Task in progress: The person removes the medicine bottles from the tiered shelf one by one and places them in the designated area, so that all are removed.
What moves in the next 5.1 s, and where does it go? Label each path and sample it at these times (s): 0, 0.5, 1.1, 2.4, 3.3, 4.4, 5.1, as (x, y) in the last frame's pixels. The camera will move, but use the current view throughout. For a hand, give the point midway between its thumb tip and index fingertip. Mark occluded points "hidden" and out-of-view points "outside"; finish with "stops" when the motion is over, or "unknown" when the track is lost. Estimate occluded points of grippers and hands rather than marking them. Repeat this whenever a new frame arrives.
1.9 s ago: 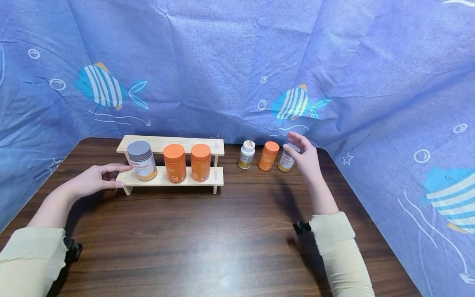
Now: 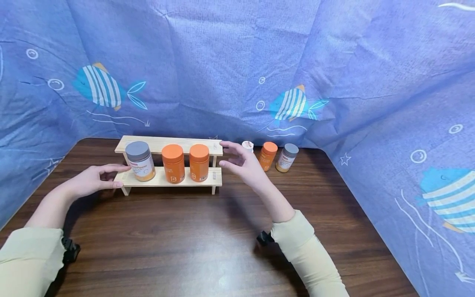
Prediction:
orange medicine bottle: (199, 163) (199, 163) (199, 163) (202, 162) (215, 160) (240, 162) (246, 167)
right hand: (220, 153) (206, 157) (196, 153) (196, 152) (212, 148) (238, 153) (246, 159)

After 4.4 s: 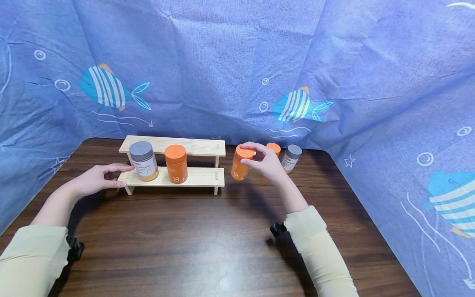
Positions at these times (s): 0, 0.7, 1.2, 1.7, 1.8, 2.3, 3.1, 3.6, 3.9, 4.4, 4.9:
orange medicine bottle: (242, 163) (248, 169) (250, 173) stops
right hand: (240, 154) (248, 160) (249, 166) (251, 166) (251, 166) (251, 161) (244, 149) (232, 141) (223, 139) (210, 138) (190, 142)

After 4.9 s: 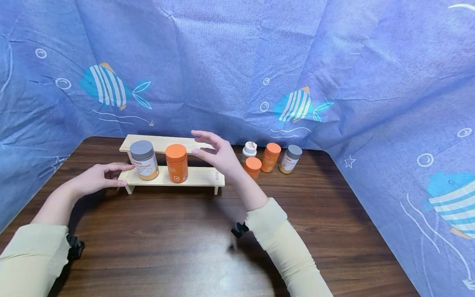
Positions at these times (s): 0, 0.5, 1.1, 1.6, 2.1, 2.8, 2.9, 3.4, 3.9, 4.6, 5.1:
orange medicine bottle: (177, 163) (177, 163) (177, 164) (177, 164) (178, 164) (181, 161) (183, 161) (191, 157) (202, 151) (216, 147) (232, 144)
right hand: (191, 142) (175, 148) (171, 154) (170, 155) (172, 156) (175, 152) (177, 151) (187, 146) (199, 140) (215, 134) (232, 132)

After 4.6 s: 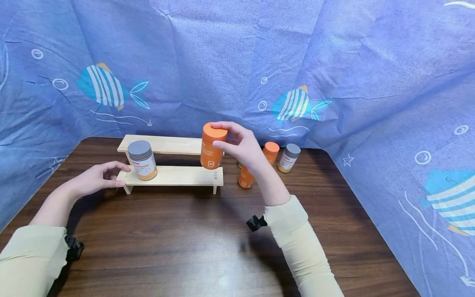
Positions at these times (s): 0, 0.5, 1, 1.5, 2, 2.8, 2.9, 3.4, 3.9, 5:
orange medicine bottle: (214, 146) (230, 143) (247, 141) (264, 147) (278, 149) (279, 161) (278, 162) (274, 167) (271, 172) (271, 172)
right hand: (212, 134) (230, 132) (248, 134) (268, 139) (284, 143) (284, 156) (283, 157) (279, 162) (276, 167) (277, 162)

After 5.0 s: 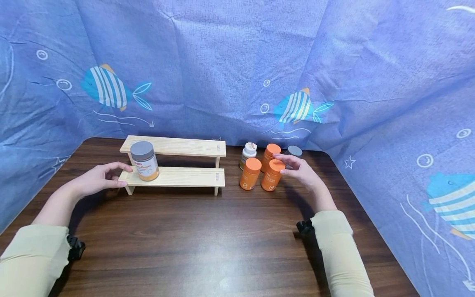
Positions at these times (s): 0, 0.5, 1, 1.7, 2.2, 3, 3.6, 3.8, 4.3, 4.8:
right hand: (279, 164) (279, 158) (277, 152) (266, 147) (250, 138) (219, 133) (191, 133) (181, 134) (160, 141) (148, 147)

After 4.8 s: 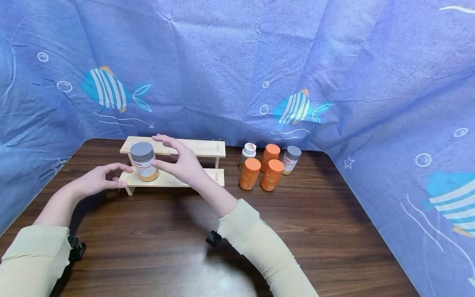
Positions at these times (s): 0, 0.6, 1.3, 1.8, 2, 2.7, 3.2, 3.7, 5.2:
large gray-lidded medicine bottle: (145, 162) (145, 162) (145, 162) (145, 162) (145, 162) (148, 159) (158, 157) (169, 156) (212, 150)
right hand: (148, 149) (145, 150) (138, 153) (138, 153) (138, 153) (142, 150) (153, 147) (163, 145) (213, 138)

